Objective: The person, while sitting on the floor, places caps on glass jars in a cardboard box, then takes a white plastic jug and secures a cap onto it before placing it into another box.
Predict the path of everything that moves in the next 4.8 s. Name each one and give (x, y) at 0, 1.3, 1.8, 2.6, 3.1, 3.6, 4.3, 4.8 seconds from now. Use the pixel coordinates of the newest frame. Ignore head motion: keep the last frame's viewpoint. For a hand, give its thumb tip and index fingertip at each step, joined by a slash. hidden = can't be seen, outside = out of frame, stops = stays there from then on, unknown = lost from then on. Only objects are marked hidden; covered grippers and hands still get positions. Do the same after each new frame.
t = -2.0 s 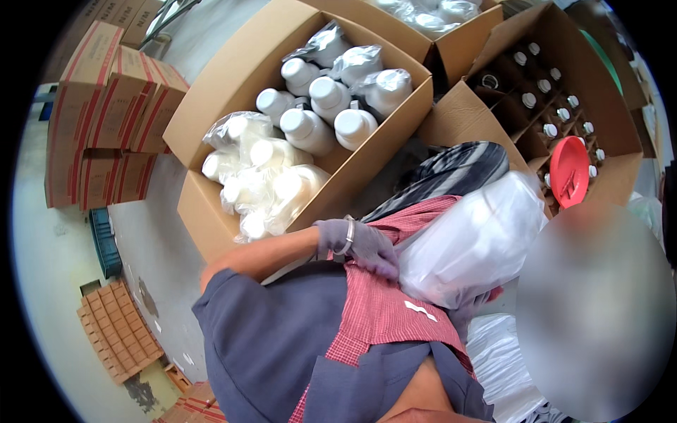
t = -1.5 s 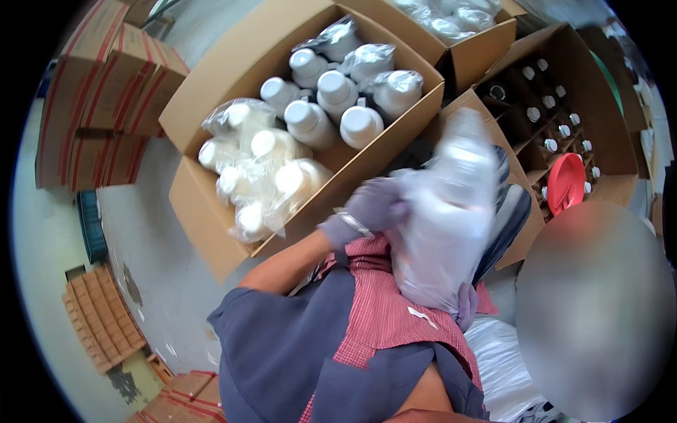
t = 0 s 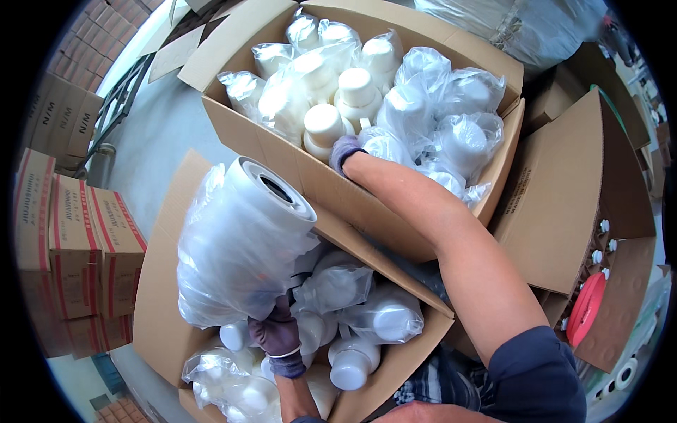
cream thermos jug body: (328, 143) (593, 255) (523, 384) outside outside outside outside outside
cream cup-shaped lid: (323, 121) hidden outside hidden hidden hidden hidden hidden
silver glass thermos liner: (553, 258) (553, 258) (553, 258) (542, 244) (597, 359) outside outside hidden
left hand: (253, 318)/(252, 292) (529, 278)/(554, 242) (534, 374)/(529, 351) (533, 393)/(543, 380) (567, 295)/(576, 289) outside/(490, 405) outside/(472, 419) (507, 407)/(516, 378)
right hand: (342, 160)/(342, 156) (601, 388)/(618, 373) outside (537, 238)/(542, 225) (581, 389)/(616, 379) outside unknown

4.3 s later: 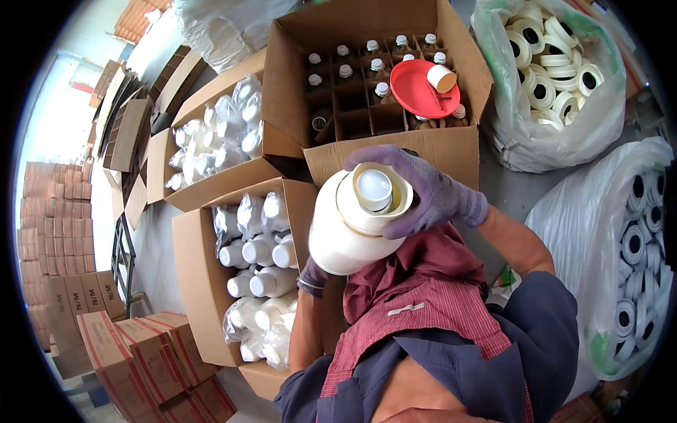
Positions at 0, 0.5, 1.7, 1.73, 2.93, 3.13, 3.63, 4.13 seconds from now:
cream thermos jug body: (352, 224) (355, 147) (401, 239) (409, 237) (383, 241) (383, 241) (383, 241) (379, 250)
silver glass thermos liner: (372, 190) (380, 106) (392, 211) (401, 209) (379, 210) (379, 210) hidden hidden
cream screw cap with black center: hidden hidden (540, 87) (551, 89) (342, 115) (347, 115) (380, 192) (378, 207)
left hand: (357, 245)/(342, 215) (356, 188)/(357, 170) (386, 214)/(373, 208) (393, 212)/(380, 206) (316, 123)/(338, 105) (355, 149)/(342, 115) (368, 224)/(373, 183) (366, 210)/(367, 184)
right hand: (385, 238)/(358, 158) (352, 133)/(370, 59) (524, 76)/(541, 80) (529, 79)/(547, 86) (374, 124)/(363, 116) (362, 125)/(350, 109) (392, 164)/(379, 155) (389, 204)/(375, 181)

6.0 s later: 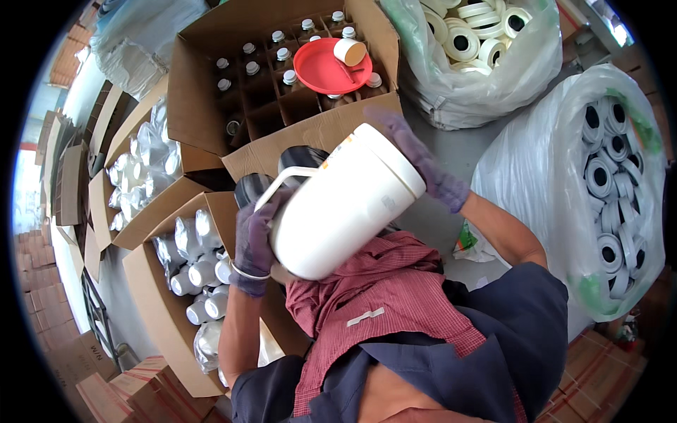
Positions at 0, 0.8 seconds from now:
cream thermos jug body: (338, 209) (307, 187)
cream screw cap with black center: (391, 159) (362, 153)
left hand: (279, 208)/(294, 193) (255, 191)/(266, 184)
right hand: (379, 142)/(357, 140) (367, 123)/(339, 121)

